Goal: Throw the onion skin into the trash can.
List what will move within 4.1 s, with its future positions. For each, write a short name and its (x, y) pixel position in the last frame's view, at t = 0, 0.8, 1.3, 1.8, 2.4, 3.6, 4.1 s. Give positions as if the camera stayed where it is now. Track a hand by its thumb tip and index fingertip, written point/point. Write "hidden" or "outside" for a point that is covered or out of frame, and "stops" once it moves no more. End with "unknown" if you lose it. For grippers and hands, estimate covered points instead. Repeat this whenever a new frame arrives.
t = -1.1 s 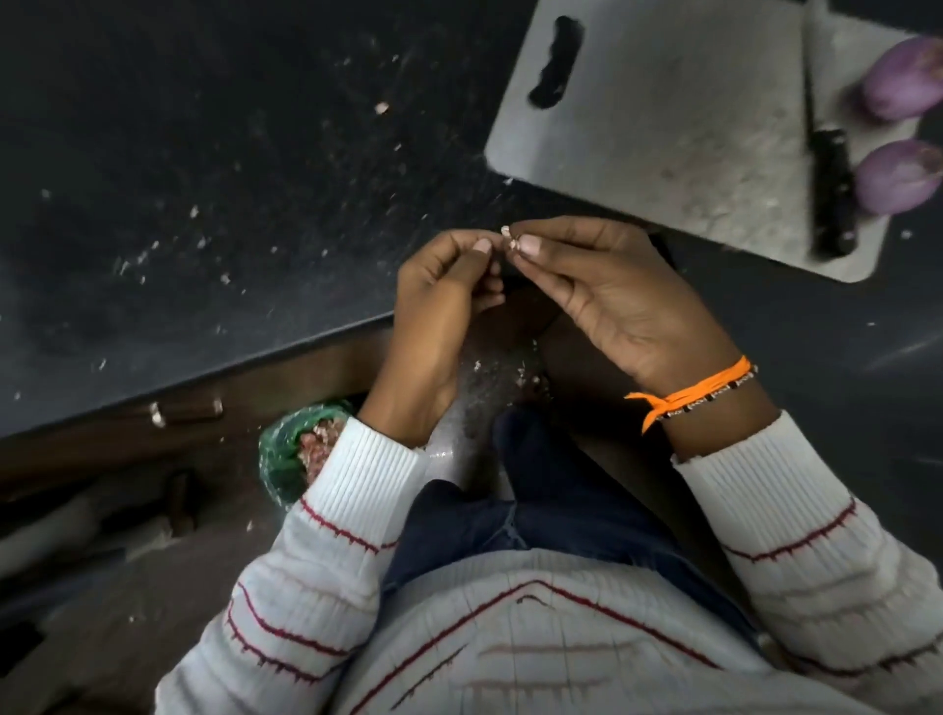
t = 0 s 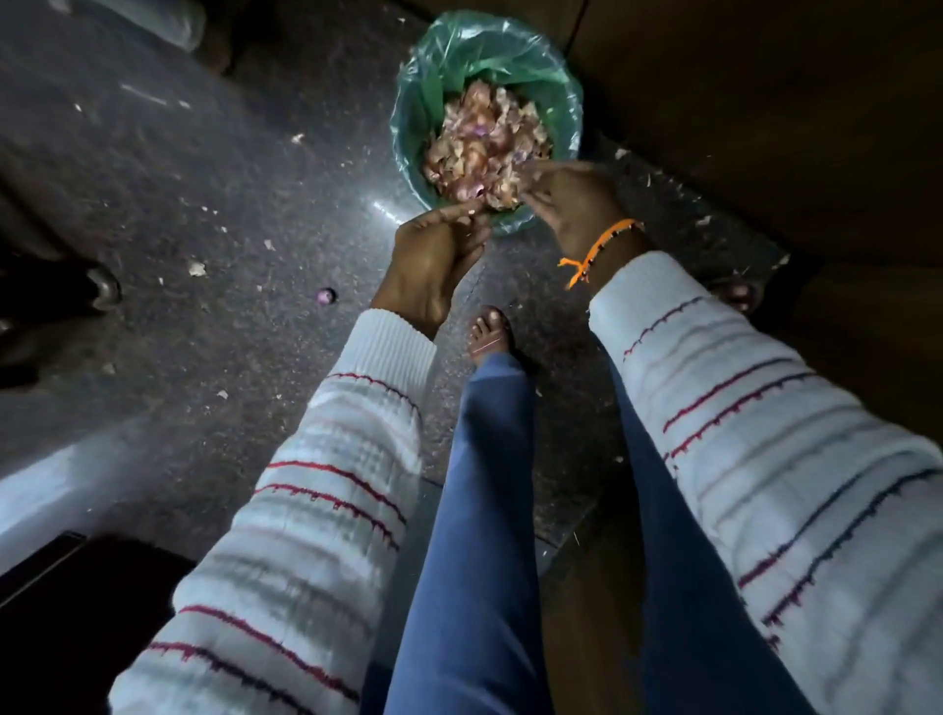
left hand: (456, 235)/(483, 213) (539, 180)/(563, 159) outside unknown
right hand: (531, 187)/(523, 171) (589, 143)/(580, 120) outside unknown

